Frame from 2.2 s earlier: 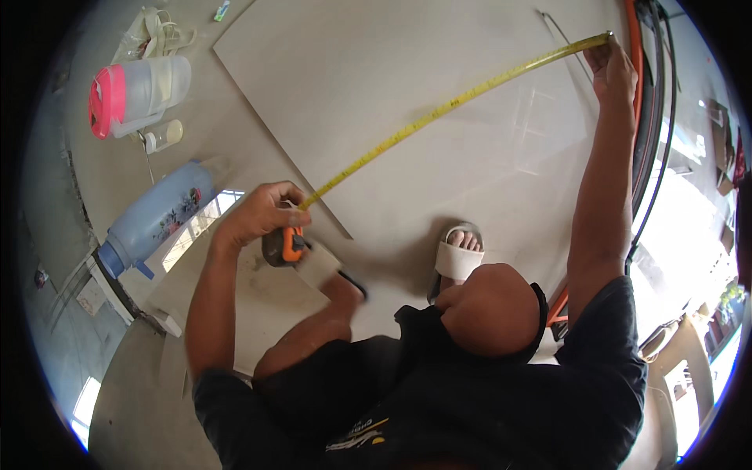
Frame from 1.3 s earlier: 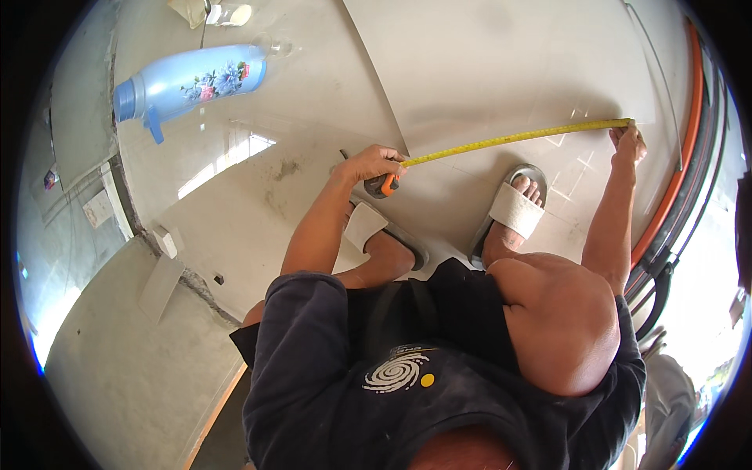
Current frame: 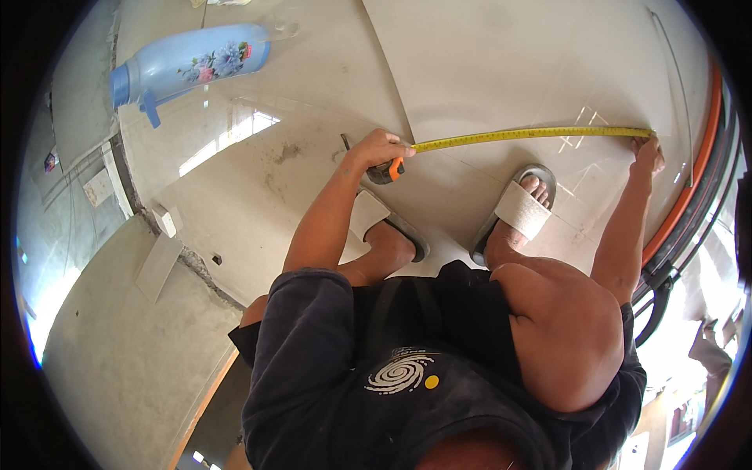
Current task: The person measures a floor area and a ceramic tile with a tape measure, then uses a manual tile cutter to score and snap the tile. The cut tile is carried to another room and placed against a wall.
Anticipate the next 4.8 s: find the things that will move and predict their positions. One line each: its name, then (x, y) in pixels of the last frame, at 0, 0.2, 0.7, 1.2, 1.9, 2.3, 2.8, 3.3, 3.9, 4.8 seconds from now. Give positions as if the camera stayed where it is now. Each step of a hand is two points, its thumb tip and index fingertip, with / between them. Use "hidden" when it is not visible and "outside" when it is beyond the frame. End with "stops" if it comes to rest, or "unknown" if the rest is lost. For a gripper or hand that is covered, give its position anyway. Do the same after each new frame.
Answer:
orange and black tape measure: (387, 170) (386, 170) (387, 168) (388, 168) (387, 167) (387, 167) (388, 166) (399, 163) (396, 163) (358, 158)
left hand: (414, 155)/(402, 157) (413, 154)/(402, 156) (415, 153)/(403, 155) (414, 153)/(405, 155) (415, 153)/(404, 155) (415, 152)/(404, 156) (410, 150)/(398, 160) (408, 152)/(396, 161) (405, 151)/(392, 159) (373, 136)/(358, 134)
right hand: (653, 135)/(646, 133) (652, 134)/(646, 133) (653, 135)/(647, 133) (654, 135)/(647, 134) (653, 134)/(647, 133) (653, 134)/(647, 134) (649, 142)/(643, 141) (649, 139)/(640, 137) (643, 143)/(637, 145) (626, 179)/(622, 167)

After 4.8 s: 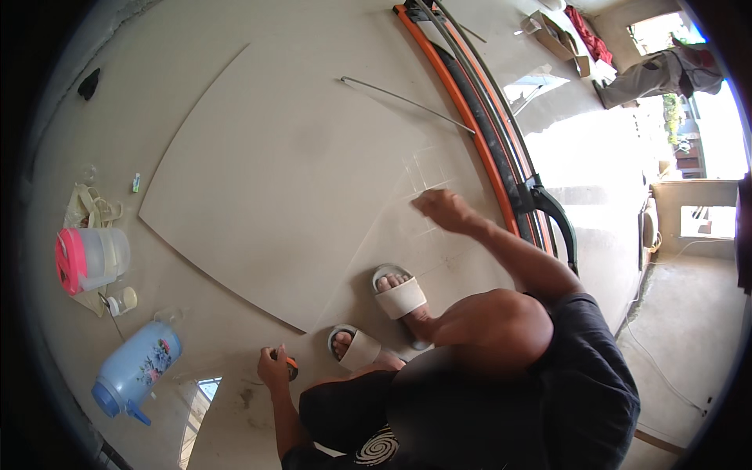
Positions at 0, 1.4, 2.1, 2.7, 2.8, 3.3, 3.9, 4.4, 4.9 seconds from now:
large beige ceramic tile: (288, 188) (288, 188) (288, 188) (288, 188) (288, 188) (277, 189) (279, 183) (292, 175) (353, 156)
small beige tile offcut: (436, 36) (427, 29) (540, 122) (535, 139) stops
left hand: (283, 347)/(274, 353) (262, 387)/(256, 393) (259, 301)/(244, 303) (248, 327)/(243, 338) (258, 331)/(255, 346) (265, 317)/(268, 330) (263, 320)/(268, 333) (240, 319)/(256, 320) (247, 270)/(250, 279)
right hand: (423, 211)/(416, 207) (415, 50)/(426, 45) (531, 134)/(543, 137) (469, 118)/(465, 115) (419, 122)/(416, 119) (394, 122)/(397, 121) (396, 122)/(400, 123) (400, 108)/(404, 128) (489, 150)/(482, 174)

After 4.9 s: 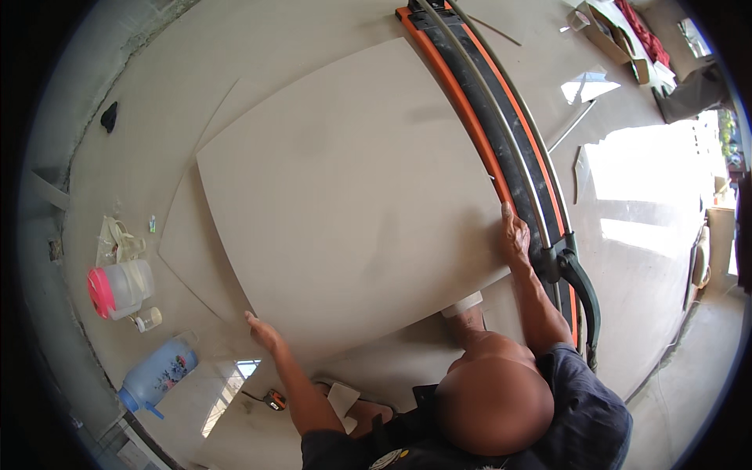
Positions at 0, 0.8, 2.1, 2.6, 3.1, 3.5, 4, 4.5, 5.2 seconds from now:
large beige ceramic tile: (353, 200) (378, 175) (394, 191) (406, 180) (403, 160) (404, 158) (411, 159) (383, 172) (382, 173)
left hand: (245, 312)/(253, 314) (254, 233)/(252, 245) (307, 287)/(307, 297) (309, 295)/(310, 301) (303, 272)/(301, 279) (301, 262)/(299, 274) (309, 262)/(307, 268) (334, 265)/(339, 281) (277, 295)/(282, 297)
right hand: (508, 203)/(502, 227) (518, 212)/(521, 216) (578, 204)/(573, 205) (545, 178)/(548, 194) (543, 162)/(546, 181) (539, 153)/(544, 175) (558, 145)/(556, 151) (310, 261)/(315, 243) (310, 253)/(326, 231)

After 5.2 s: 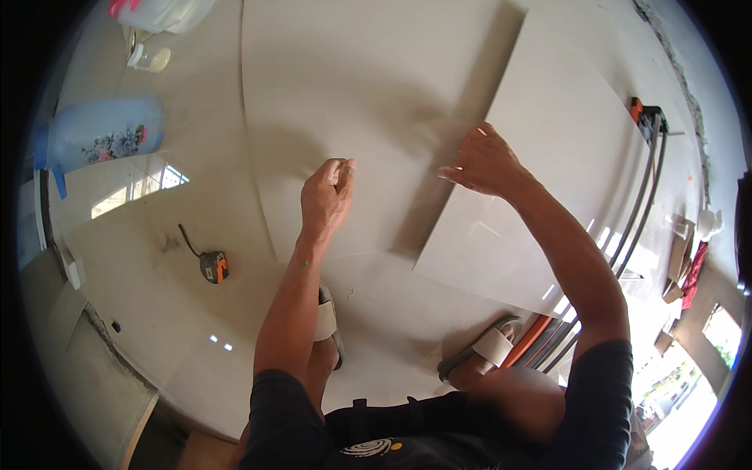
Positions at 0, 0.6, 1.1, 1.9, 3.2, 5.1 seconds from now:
large beige ceramic tile: (546, 182) (579, 198) (544, 194) (576, 248) (586, 219) (575, 240)
left hand: (355, 167)/(350, 172) (444, 204)/(414, 215) (412, 182)/(384, 178) (402, 183)/(363, 175) (394, 180)/(364, 179) (391, 175)/(359, 172)
right hand: (441, 170)/(467, 167) (543, 246)/(552, 233) (563, 342)/(561, 339) (565, 316)/(562, 310) (557, 317)/(558, 313) (558, 315)/(559, 310)

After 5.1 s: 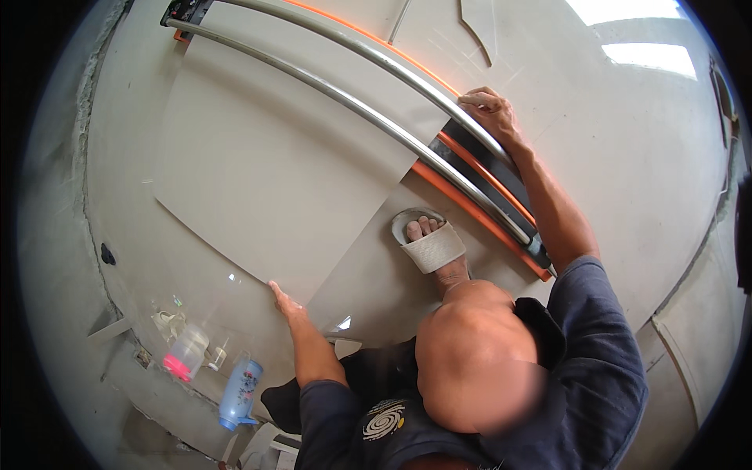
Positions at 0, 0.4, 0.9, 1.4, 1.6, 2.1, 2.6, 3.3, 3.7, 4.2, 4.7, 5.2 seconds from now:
large beige ceramic tile: (294, 147) (297, 143) (298, 148) (279, 154) stops
tile cutter's dark lever handle and sliding carriage: (539, 250) (539, 250) (539, 250) (539, 250) (577, 273) (540, 242) (517, 180) (509, 164) (508, 160) (504, 160) (500, 157) (489, 140)
left hand: (269, 280)/(280, 281) (271, 276)/(280, 284) (270, 278)/(280, 285) (225, 217)/(227, 219) (251, 186)/(241, 185) (461, 187)/(442, 167) (448, 163)/(435, 152) (442, 158)/(432, 154) (440, 159)/(432, 154) (440, 160)/(433, 160) (435, 157)/(428, 155) (420, 146)/(413, 146)
right hand: (466, 106)/(462, 100) (466, 103)/(461, 97) (464, 98)/(461, 93) (601, 310)/(619, 282) (604, 306)/(621, 290) (600, 284)/(611, 260) (584, 264)/(590, 226) (569, 247)/(574, 212) (564, 243)/(569, 211) (563, 239)/(568, 210) (558, 239)/(565, 208) (550, 227)/(556, 194)

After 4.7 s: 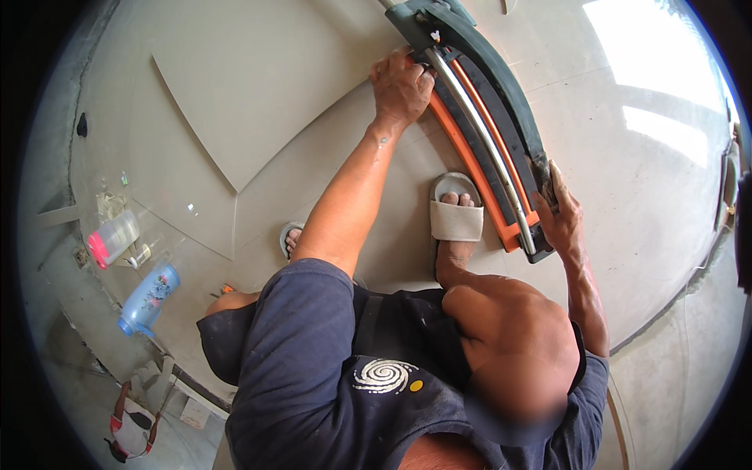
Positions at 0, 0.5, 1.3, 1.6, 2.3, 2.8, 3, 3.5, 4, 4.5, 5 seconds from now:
tile cutter's dark lever handle and sliding carriage: (496, 70) (488, 55) (448, 4) outside outside outside outside outside outside outside outside
left hand: (429, 75)/(422, 74) (418, 60)/(411, 62) (392, 28)/(388, 30) (376, 8)/(370, 7) outside (411, 7)/outside (412, 8)/outside (412, 9)/outside (410, 7)/outside (412, 10)/outside (405, 5)/outside
right hand: (538, 196)/(551, 162) (532, 178)/(545, 143) (513, 134)/(524, 98) (496, 104)/(508, 68) (441, 21)/outside outside outside outside outside outside outside

